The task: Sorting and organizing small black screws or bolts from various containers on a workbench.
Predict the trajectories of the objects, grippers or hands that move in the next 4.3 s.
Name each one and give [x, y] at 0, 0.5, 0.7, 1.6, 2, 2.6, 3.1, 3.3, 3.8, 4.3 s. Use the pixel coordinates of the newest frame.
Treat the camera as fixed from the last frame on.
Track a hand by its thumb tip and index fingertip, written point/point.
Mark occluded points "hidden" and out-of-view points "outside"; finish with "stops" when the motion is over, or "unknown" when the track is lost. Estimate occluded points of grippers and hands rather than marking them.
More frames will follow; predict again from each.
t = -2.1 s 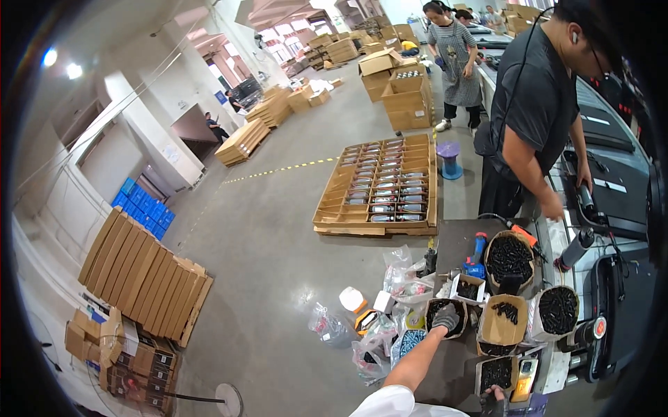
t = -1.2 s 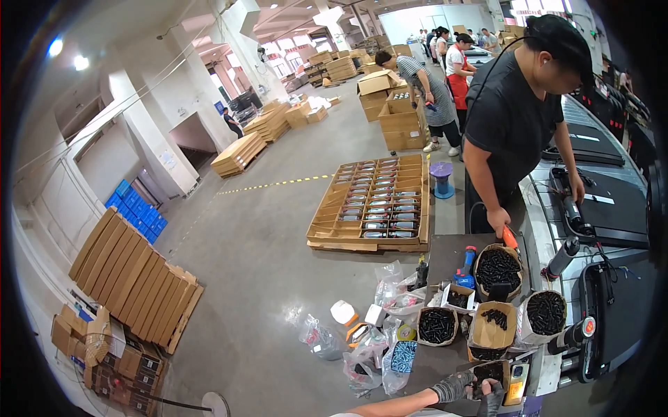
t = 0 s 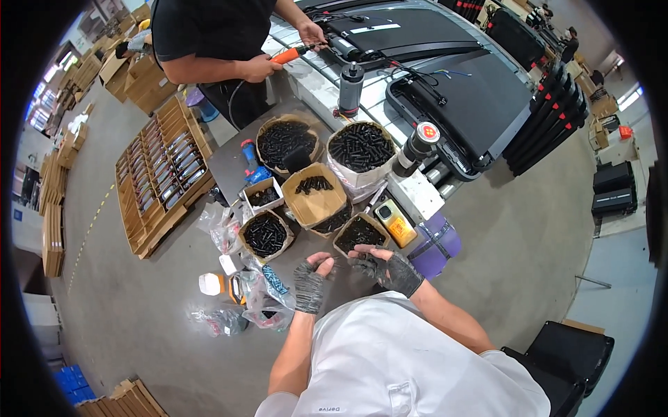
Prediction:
handful of black bolts: [328, 268] [335, 262] [335, 260] [335, 258] [342, 254] [346, 250] [358, 251] [345, 245] [334, 253] [336, 256]
handful of black washers: [365, 262] [368, 263] [369, 262] [365, 258] [361, 255] [359, 251] [370, 254] [364, 246] [367, 250] [370, 248]
left hand: [330, 262]/[327, 255] [335, 261]/[333, 254] [333, 261]/[330, 254] [335, 257]/[333, 251] [346, 254]/[340, 249] [346, 249]/[344, 244] [357, 246]/[359, 243] [345, 242]/[348, 247] [329, 251]/[333, 245] [331, 254]/[335, 248]
right hand: [376, 251]/[358, 248] [371, 255]/[359, 251] [375, 249]/[365, 251] [370, 251]/[364, 247] [368, 245]/[363, 239] [365, 244]/[358, 239] [374, 246]/[366, 246] [373, 233]/[355, 234] [378, 241]/[361, 234] [379, 237]/[363, 232]

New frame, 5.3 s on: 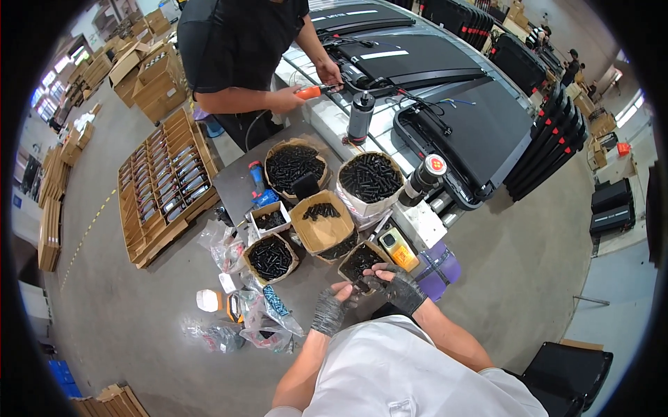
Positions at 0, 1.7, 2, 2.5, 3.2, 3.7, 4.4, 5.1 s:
handful of black bolts: [352, 289] [360, 278] [357, 279] [339, 260] [305, 217] hidden hidden hidden
handful of black washers: [376, 278] [370, 281] [368, 278] [351, 261] [377, 263] [377, 268] [382, 285] [388, 291]
left hand: [349, 288]/[352, 284] [361, 281]/[362, 277] [359, 282]/[357, 270] [345, 264]/[343, 255] [313, 218]/[303, 218] [303, 218]/[296, 214] [274, 262]/[274, 252] [273, 261]/[272, 255]
right hand: [381, 273]/[375, 268] [365, 278]/[363, 275] [366, 278]/[366, 273] [349, 258]/[352, 252] [378, 255]/[373, 260] [375, 262]/[370, 267] [388, 275]/[379, 276] [395, 281]/[388, 282]

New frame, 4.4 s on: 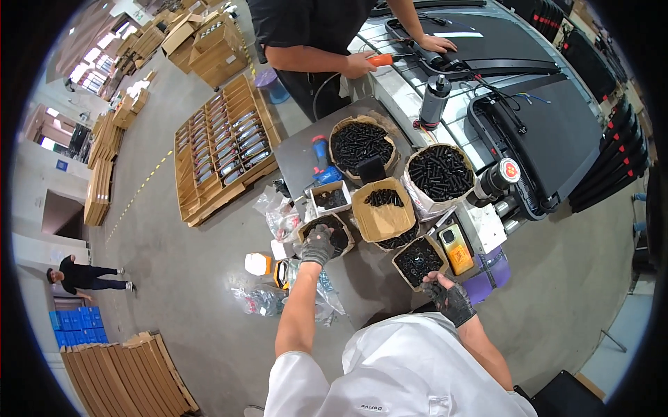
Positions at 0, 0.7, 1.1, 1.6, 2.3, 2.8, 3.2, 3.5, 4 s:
handful of black bolts: hidden hidden [327, 236] [328, 231] [372, 283] [396, 281] [404, 283] [410, 284] [412, 282]
handful of black washers: [432, 285] [437, 292] [436, 291] [436, 291] [439, 268] [422, 280] stops
left hand: [329, 241]/[330, 231] [327, 239]/[327, 233] [329, 245]/[335, 238] [337, 236]/[335, 230] [379, 282]/[378, 280] [395, 278]/[398, 271] [403, 280]/[403, 279] [407, 281]/[407, 279] [409, 280]/[412, 278]
right hand: [440, 275]/[431, 275] [445, 283]/[438, 283] [445, 283]/[438, 283] [444, 283]/[437, 281] [437, 273]/[431, 263] [426, 275]/[422, 271] [425, 278]/[420, 271] [425, 276]/[420, 266] [425, 276]/[418, 275]

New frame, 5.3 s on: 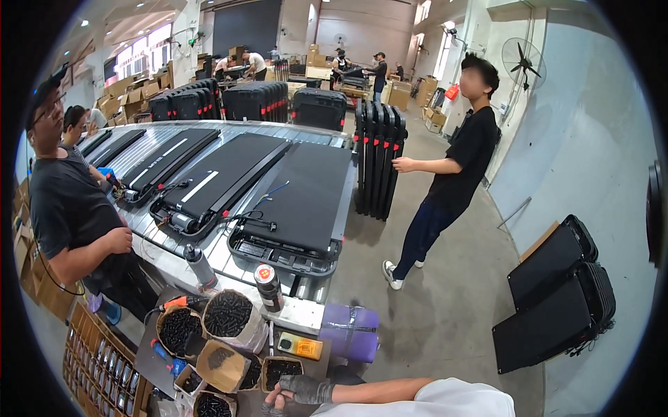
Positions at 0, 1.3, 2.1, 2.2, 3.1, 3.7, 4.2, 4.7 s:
handful of black bolts: [277, 401] [282, 407] [277, 408] [279, 407] [276, 392] [274, 390] stops
handful of black washers: hidden [291, 366] [286, 363] [287, 363] [290, 369] [290, 371] [289, 374] [285, 379]
left hand: [276, 391]/[283, 388] [280, 405]/[279, 400] [276, 404]/[275, 401] [277, 404]/[275, 400] [275, 391]/[273, 387] [272, 388]/[270, 384] stops
right hand: [282, 384]/[280, 391] [290, 373]/[283, 363] [284, 365]/[278, 363] [285, 363]/[279, 362] [286, 357]/[279, 361] [291, 364]/[280, 362] [288, 367]/[279, 364] [286, 369]/[281, 368]

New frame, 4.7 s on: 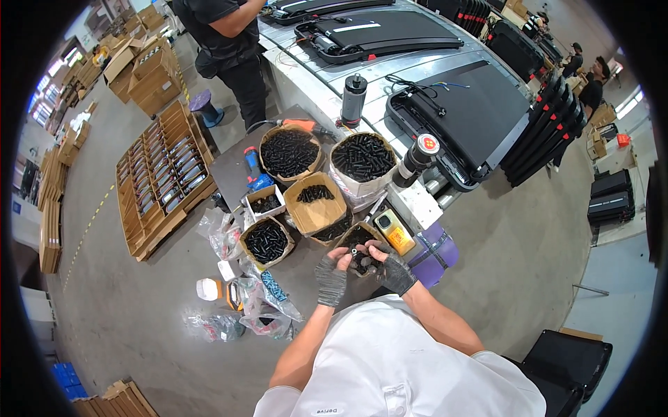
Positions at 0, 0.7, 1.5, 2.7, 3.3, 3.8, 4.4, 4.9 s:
left hand: [349, 255]/[346, 249] [351, 255]/[350, 249] [343, 255]/[343, 249] [359, 261]/[359, 258] [352, 260]/[350, 253] stops

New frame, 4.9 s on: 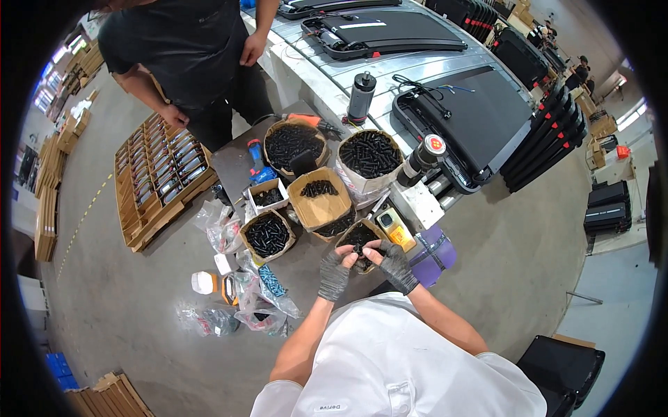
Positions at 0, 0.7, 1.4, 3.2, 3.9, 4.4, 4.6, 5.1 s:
handful of black bolts: hidden hidden hidden hidden hidden [268, 240] [271, 237] [283, 247]
handful of black washers: [366, 255] [369, 254] [370, 254] [379, 258] [378, 265] [377, 262] [377, 262] [368, 263]
left hand: [355, 254]/[353, 248] [358, 257]/[357, 249] [360, 261]/[359, 247] [260, 256]/[258, 247] [280, 254]/[277, 248] [277, 245]/[275, 240] [282, 246]/[279, 241] [289, 241]/[286, 242]
right hand: [366, 253]/[366, 249] [366, 252]/[365, 247] [363, 254]/[365, 250] [383, 256]/[375, 245] [382, 258]/[375, 252] [381, 255]/[373, 250] [383, 255]/[375, 251] [369, 254]/[360, 254]

